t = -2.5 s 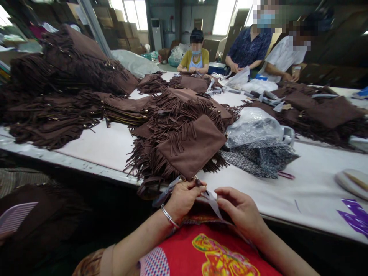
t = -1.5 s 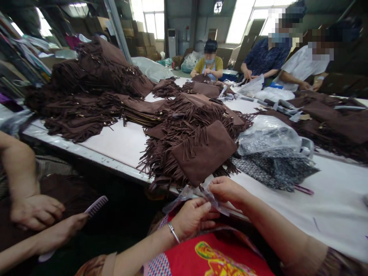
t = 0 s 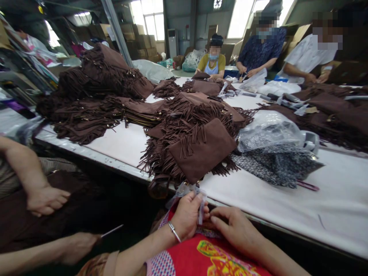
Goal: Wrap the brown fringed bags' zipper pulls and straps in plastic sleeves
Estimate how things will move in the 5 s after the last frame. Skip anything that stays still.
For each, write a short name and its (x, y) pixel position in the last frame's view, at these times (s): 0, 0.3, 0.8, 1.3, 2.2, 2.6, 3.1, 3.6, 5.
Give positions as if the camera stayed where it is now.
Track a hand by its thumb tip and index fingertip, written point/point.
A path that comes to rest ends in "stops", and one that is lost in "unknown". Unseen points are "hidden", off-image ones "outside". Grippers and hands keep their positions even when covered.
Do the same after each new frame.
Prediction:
small translucent plastic sleeve: (201, 207) (199, 207) (203, 198) (203, 201) (220, 219) (220, 220) (221, 221) (221, 220) (199, 199)
left hand: (205, 193)/(203, 197) (202, 194)/(203, 193) (196, 191)/(199, 195) (197, 190)/(200, 193) (201, 190)/(201, 192) (201, 187)/(202, 186) (207, 188)/(202, 192) (207, 188)/(204, 193) (197, 191)/(198, 196)
right hand: (212, 219)/(211, 227) (205, 190)/(199, 192) (203, 182)/(202, 187) (208, 213)/(199, 203) (221, 210)/(224, 221) (219, 210)/(226, 221) (219, 212)/(227, 221) (217, 210)/(222, 218) (196, 182)/(204, 194)

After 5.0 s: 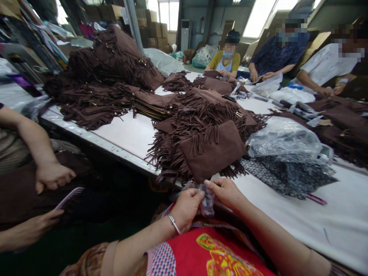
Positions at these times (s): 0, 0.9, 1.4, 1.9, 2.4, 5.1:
small translucent plastic sleeve: (208, 199) (213, 202) (209, 194) (204, 197) (203, 193) hidden
left hand: (207, 191)/(207, 196) (212, 191)/(209, 196) (208, 194)/(206, 200) (204, 197)/(204, 206) (203, 195)/(204, 204) unknown
right hand: (206, 181)/(213, 195) (206, 182)/(210, 192) (215, 183)/(216, 192) (209, 196)/(205, 197) (208, 191)/(206, 195) (336, 177)/(324, 180)

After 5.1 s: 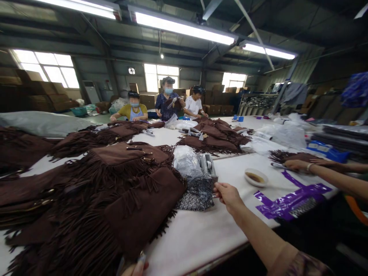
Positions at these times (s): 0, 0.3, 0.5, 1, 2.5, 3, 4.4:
brown fringed bag: hidden hidden (147, 210) (147, 218) (149, 220) (151, 223) (147, 232)
small translucent plastic sleeve: hidden hidden (139, 270) outside outside outside outside

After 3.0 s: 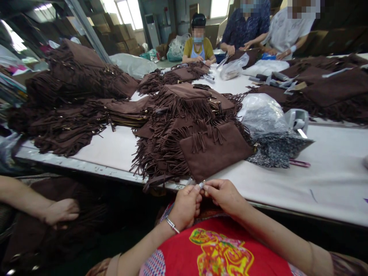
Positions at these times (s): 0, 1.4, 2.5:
brown fringed bag: (216, 150) (213, 154) (210, 156)
left hand: (201, 184)/(201, 194) (202, 187)/(206, 196) (206, 193)/(210, 202)
right hand: (204, 187)/(202, 193) (211, 186)/(210, 190) (204, 185)/(206, 191)

